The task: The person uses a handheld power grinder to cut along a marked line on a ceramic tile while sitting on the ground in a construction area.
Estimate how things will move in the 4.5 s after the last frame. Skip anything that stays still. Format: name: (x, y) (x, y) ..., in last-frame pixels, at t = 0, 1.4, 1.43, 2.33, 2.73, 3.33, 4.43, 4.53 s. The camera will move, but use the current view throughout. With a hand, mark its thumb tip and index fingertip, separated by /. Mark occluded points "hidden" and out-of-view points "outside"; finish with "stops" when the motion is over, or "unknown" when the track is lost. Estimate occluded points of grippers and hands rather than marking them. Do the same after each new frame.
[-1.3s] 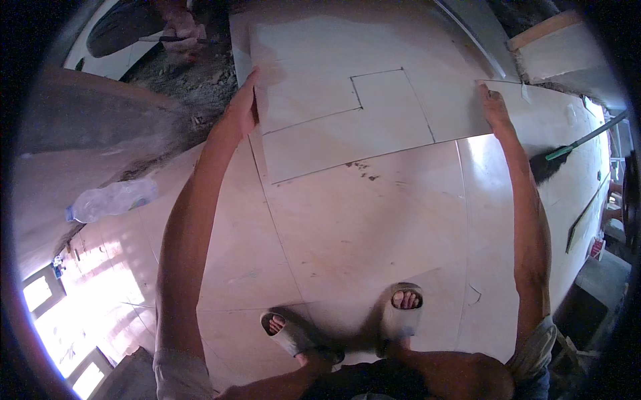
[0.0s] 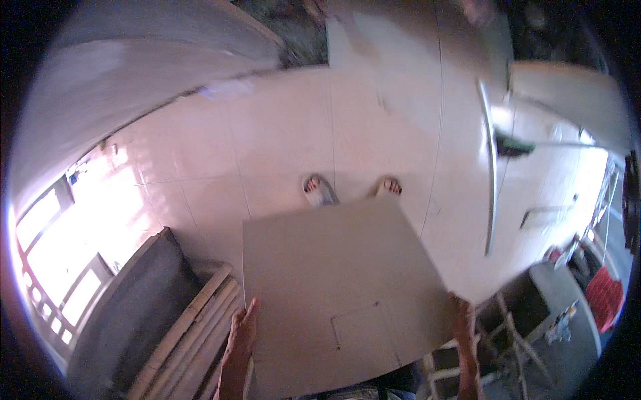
marked beige ceramic tile: (346, 290) (113, 250) (109, 250) (72, 229) (73, 229) (77, 240) (71, 244) (72, 244)
left hand: (256, 300)/(260, 316) (104, 290)/(115, 290) (101, 287)/(111, 287) (78, 255)/(85, 255) (84, 259)/(87, 255) (89, 263)/(92, 261) (79, 260)/(81, 259) (80, 260)/(82, 258)
right hand: (449, 307)/(453, 298) (110, 133)/(136, 120) (100, 132)/(122, 118) (52, 177)/(55, 170) (57, 191)/(59, 185) (62, 211)/(63, 208) (62, 225)/(62, 223) (62, 225)/(63, 223)

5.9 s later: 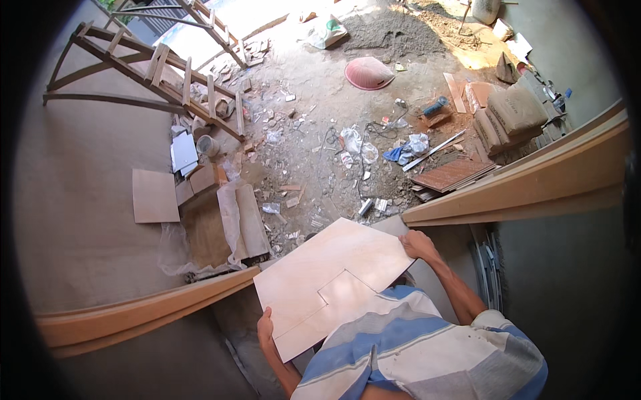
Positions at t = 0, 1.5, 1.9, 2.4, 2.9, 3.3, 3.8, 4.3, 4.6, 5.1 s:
marked beige ceramic tile: (329, 280) (365, 95) (359, 93) (356, 89) (359, 81) (357, 89) (360, 89) (353, 98) stops
pink plastic scoop basket: (369, 73) (369, 73) (369, 73) (369, 73) (372, 80) (376, 74) (367, 16) stops
blue angle grinder: (434, 106) (434, 106) (434, 106) (434, 106) (434, 106) (434, 106) (434, 106) (436, 121) (429, 124) (406, 157)
left hand: (267, 308)/(272, 309) (324, 79)/(322, 88) (330, 79)/(328, 86) (338, 74)/(338, 79) (341, 72)/(341, 78) (339, 80)/(338, 87) (339, 71)/(337, 77) (341, 64)/(337, 69) (342, 60)/(338, 65) (347, 56)/(343, 61)
right hand: (397, 239)/(407, 245) (414, 114)/(412, 126) (399, 109)/(397, 118) (394, 109)/(394, 116) (386, 83)/(387, 91) (390, 68)/(389, 77) (391, 48)/(397, 54) (432, 115)/(443, 123) (433, 116)/(441, 125) (394, 152)/(398, 160)

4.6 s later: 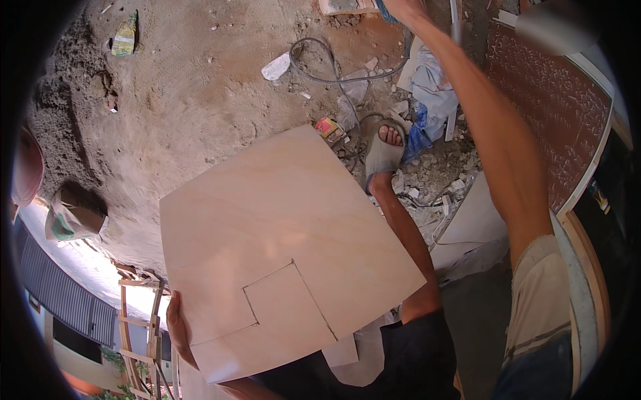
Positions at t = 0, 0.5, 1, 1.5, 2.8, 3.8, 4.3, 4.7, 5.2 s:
marked beige ceramic tile: (280, 250) (274, 252) (273, 259) (289, 254) (380, 66) (282, 7) outside outside outside
blue angle grinder: (386, 10) (448, 149) (430, 177) (425, 182) hidden (419, 179) stops
left hand: (180, 294)/(192, 288) (167, 297)/(178, 290) (152, 316)/(163, 308) (168, 317)/(179, 308) (141, 266)/(188, 232) (202, 113)/(228, 102) (252, 99)/(276, 95) (254, 85)/(275, 85) (261, 59)/(277, 75)
right hand: outside (431, 173)/(444, 169) (414, 188)/(423, 191) (417, 189)/(426, 188) (516, 82)/(501, 89) outside outside outside outside

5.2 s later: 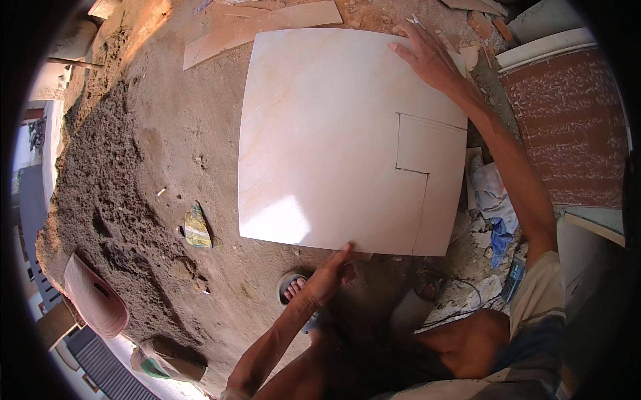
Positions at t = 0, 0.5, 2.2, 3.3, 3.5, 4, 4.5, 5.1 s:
marked beige ceramic tile: (349, 138) (359, 161) (348, 158) (384, 151) stops
blue angle grinder: (515, 278) (515, 278) (515, 278) (528, 273) (551, 290) (551, 290) (551, 290) (524, 260)
grey and blue cloth bundle: (494, 205) (494, 205) (494, 205) (494, 205) (494, 205) (506, 265) (400, 277) (276, 310)
left hand: (348, 244)/(366, 251) (344, 235)/(353, 252) (371, 253)/(360, 286) (380, 229)/(393, 231) (374, 234)/(385, 232) (372, 239)/(383, 238) (394, 303)/(387, 275) (272, 327)/(267, 302)
right hand: (395, 48)/(401, 35) (470, 226)/(477, 223) (441, 346)/(445, 344) (511, 280)/(526, 278) (504, 244)/(526, 238) (511, 273)/(520, 253) (474, 287)/(478, 266) (509, 271)/(519, 270)

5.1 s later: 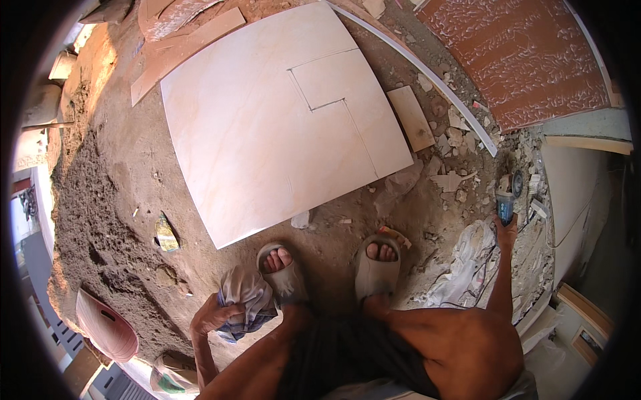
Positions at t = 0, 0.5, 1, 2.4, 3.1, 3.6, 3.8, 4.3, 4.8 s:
blue angle grinder: (506, 198) (495, 189) (404, 195) (316, 120) (270, 90) stops
grey and blue cloth bundle: (245, 300) (211, 280) stops
left hand: (240, 315)/(236, 294) (239, 297)/(233, 280) (364, 151)/(393, 191) (293, 140)/(361, 147) (287, 99)/(277, 109) (286, 96)/(275, 109) (283, 98)/(275, 111) stops
right hand: (494, 214)/(505, 211) (476, 201)/(472, 193) (443, 204)/(377, 185) (342, 217)/(322, 183) (287, 165)/(302, 137) stops

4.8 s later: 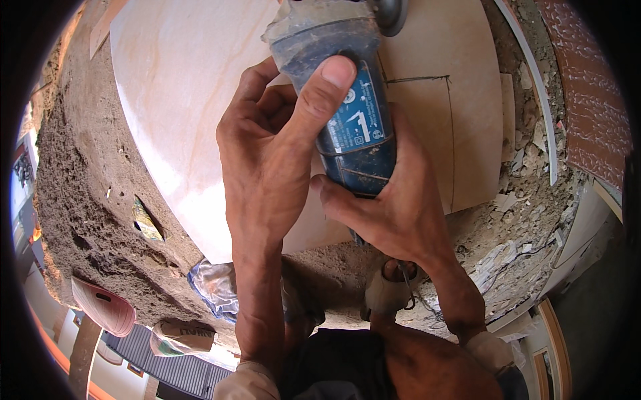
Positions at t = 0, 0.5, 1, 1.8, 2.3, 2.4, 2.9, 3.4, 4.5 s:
blue angle grinder: (340, 87) (340, 88) (341, 90) (342, 91) (343, 99) (346, 102) (346, 110) (351, 119) (358, 141)
left hand: (344, 58)/(310, 73) (353, 66)/(306, 68) (359, 70)/(303, 69) (187, 79)/(151, 99) (171, 108)/(134, 139) stops
right hand: (324, 183)/(352, 124) (326, 184)/(353, 125) (326, 186)/(354, 128) (324, 190)/(353, 138) (325, 198)/(354, 147) (326, 200)/(355, 149) (330, 207)/(357, 155) (332, 218)/(360, 166) (339, 234)/(366, 184)

